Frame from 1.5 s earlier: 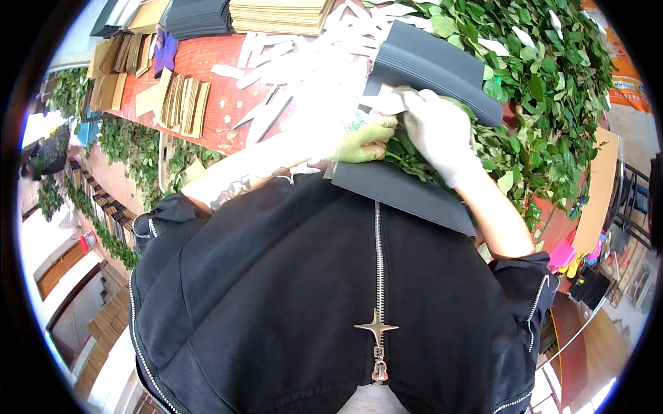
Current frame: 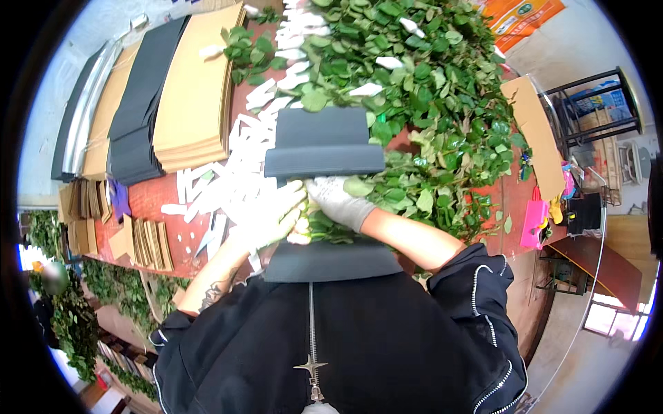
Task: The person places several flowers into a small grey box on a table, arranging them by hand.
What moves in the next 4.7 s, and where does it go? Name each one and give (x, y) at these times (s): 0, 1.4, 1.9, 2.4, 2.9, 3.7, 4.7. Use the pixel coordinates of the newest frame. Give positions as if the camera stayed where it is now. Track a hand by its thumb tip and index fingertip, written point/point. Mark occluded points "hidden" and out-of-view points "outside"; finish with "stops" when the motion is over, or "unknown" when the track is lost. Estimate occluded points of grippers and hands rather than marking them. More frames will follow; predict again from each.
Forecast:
leafy rose with white bud sleeve: (440, 50) (440, 50) (451, 51) (533, 75) (518, 5) (390, 49) (423, 182)
left hand: (298, 214)/(307, 193) (300, 215)/(301, 195) (297, 218)/(298, 197) (301, 218)/(301, 197) (302, 219)/(300, 196) (308, 217)/(308, 196) (321, 220)/(318, 198)
right hand: (321, 194)/(315, 181) (404, 104)/(395, 92) (449, 45)/(455, 38) (559, 65)/(558, 61) outside (411, 48)/(405, 45) (455, 169)/(428, 153)

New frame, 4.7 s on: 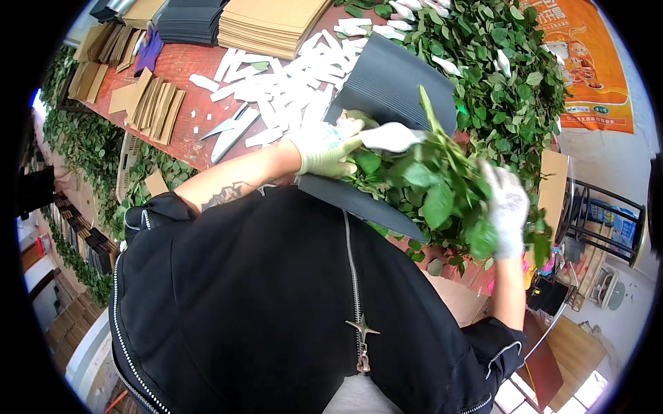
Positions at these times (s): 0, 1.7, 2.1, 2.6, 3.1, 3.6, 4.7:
leafy rose with white bud sleeve: (456, 181) (414, 156) (410, 148) (535, 191) (611, 204) (411, 151) (408, 154)
left hand: (350, 164)/(358, 143) (349, 175)/(358, 141) (354, 176)/(358, 144) (338, 170)/(356, 140) (336, 165)/(356, 138) (342, 169)/(358, 145) (340, 111)/(345, 106)
right hand: (494, 185)/(482, 159) (389, 130)/(383, 123) (383, 131)/(377, 118) (569, 177)/(573, 162) (639, 188)/(643, 160) (381, 131)/(373, 115) (370, 128)/(371, 120)

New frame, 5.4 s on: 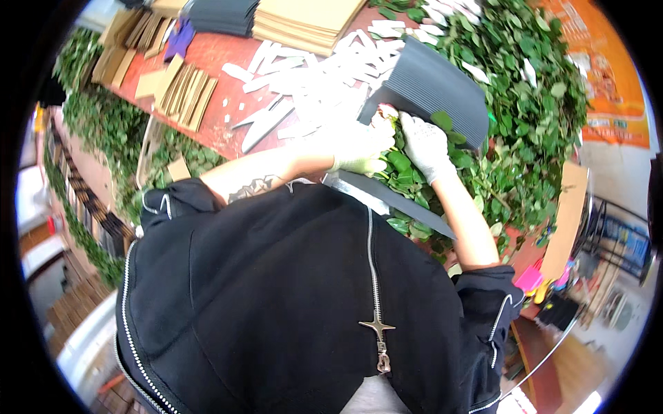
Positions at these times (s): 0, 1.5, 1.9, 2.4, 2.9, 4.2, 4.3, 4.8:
leafy rose with white bud sleeve: (435, 150) (436, 154) (435, 154) (427, 151) (428, 136) stops
left hand: (381, 165)/(383, 147) (380, 147)/(381, 127) (377, 146)/(377, 129) (379, 148)/(378, 133) (348, 113)/(357, 100) (361, 179)/(368, 178) (359, 179)/(364, 177) (356, 177)/(360, 173)
right hand: (411, 132)/(403, 115) (479, 184)/(480, 177) (471, 183)/(474, 176) (471, 173)/(467, 166) (454, 176)/(455, 172) (379, 174)/(385, 173) (384, 162)/(390, 163) (384, 164)/(390, 162)

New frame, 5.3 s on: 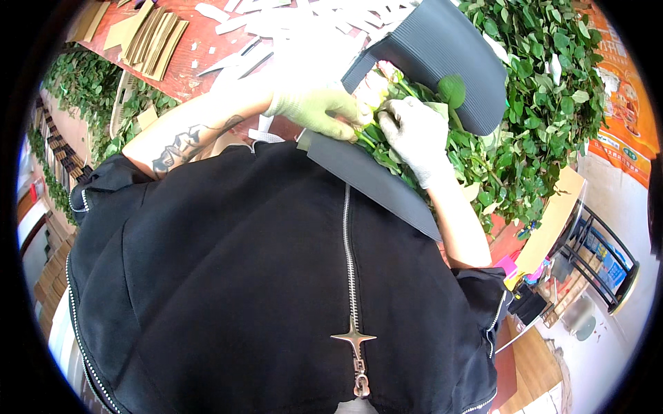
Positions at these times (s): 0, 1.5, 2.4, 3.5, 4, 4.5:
dark grey corrugated wrapper: (414, 103) (414, 103) (401, 142) (405, 114) (409, 117) (400, 121)
small brown cardboard piece: (121, 32) (121, 32) (121, 32) (143, 15) (345, 74) (495, 150)
left hand: (346, 135)/(361, 123) (382, 110)/(379, 97) (350, 90)/(380, 84) (151, 21)/(127, 14) (334, 55)/(366, 60) (342, 106)/(340, 99)
right hand: (381, 116)/(392, 116) (409, 93)/(411, 91) (461, 255)/(452, 237) (358, 139)/(349, 108) (386, 142)/(387, 123) (500, 166)/(480, 133)

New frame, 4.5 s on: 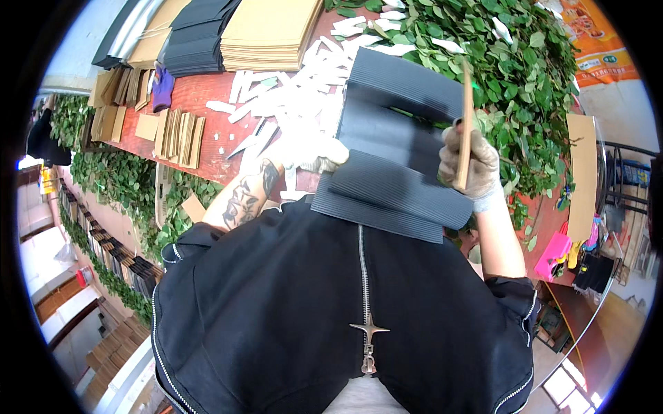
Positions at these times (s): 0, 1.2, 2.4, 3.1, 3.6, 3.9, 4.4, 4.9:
small brown cardboard piece: (465, 126) (372, 143) (380, 134) (373, 138) stops
small bunch of sleeved roses: hidden (521, 64) (521, 64) (525, 68) (644, 186) (618, 94) (449, 80) (445, 69)
leafy rose with white bud sleeve: (487, 64) (487, 64) (480, 71) (478, 67) (481, 38) (444, 17) hidden hidden
left hand: (341, 151)/(340, 147) (365, 189)/(366, 186) (379, 134)/(389, 128) (457, 68)/(461, 46) (455, 21)/(451, 16) (412, 4)/(413, 2) (381, 44)/(376, 41) (397, 57)/(400, 50)
right hand: (477, 137)/(448, 120) (380, 148)/(389, 160) (469, 64)/(466, 63) (516, 61)/(522, 55) (627, 165)/(631, 162) (616, 94)/(621, 78) (445, 89)/(441, 68) outside

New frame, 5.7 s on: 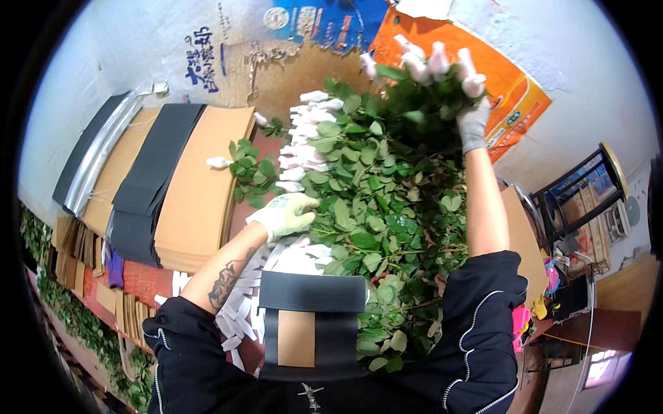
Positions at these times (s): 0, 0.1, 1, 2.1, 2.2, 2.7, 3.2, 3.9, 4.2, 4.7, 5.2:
bunch of sleeved pink roses: (435, 98) (421, 103) (421, 166) (408, 179) (397, 184) (400, 192) (518, 180) (470, 147) (542, 191) (586, 254) (603, 248)
long leafy rose with white bud sleeve: hidden hidden hidden hidden hidden hidden (422, 163) (413, 151) (407, 150) (367, 130) (344, 88)
left hand: (312, 218)/(315, 205) (323, 208)/(327, 192) (422, 195)/(428, 175) (401, 178)/(383, 172) (386, 175)/(377, 173) (385, 179)/(376, 175) (344, 171)/(343, 164) (425, 158)/(398, 134) (365, 122)/(378, 127) (274, 103)/(282, 103) (238, 112)/(249, 108)
right hand: (455, 90)/(457, 80) (441, 96)/(444, 84) (421, 169)/(424, 138) (408, 178)/(407, 156) (398, 184)/(395, 162) (406, 191)/(405, 175) (532, 186)/(531, 179) (488, 144)/(502, 134) (564, 191)/(563, 184) (618, 281)/(619, 268) (638, 282)/(640, 270)

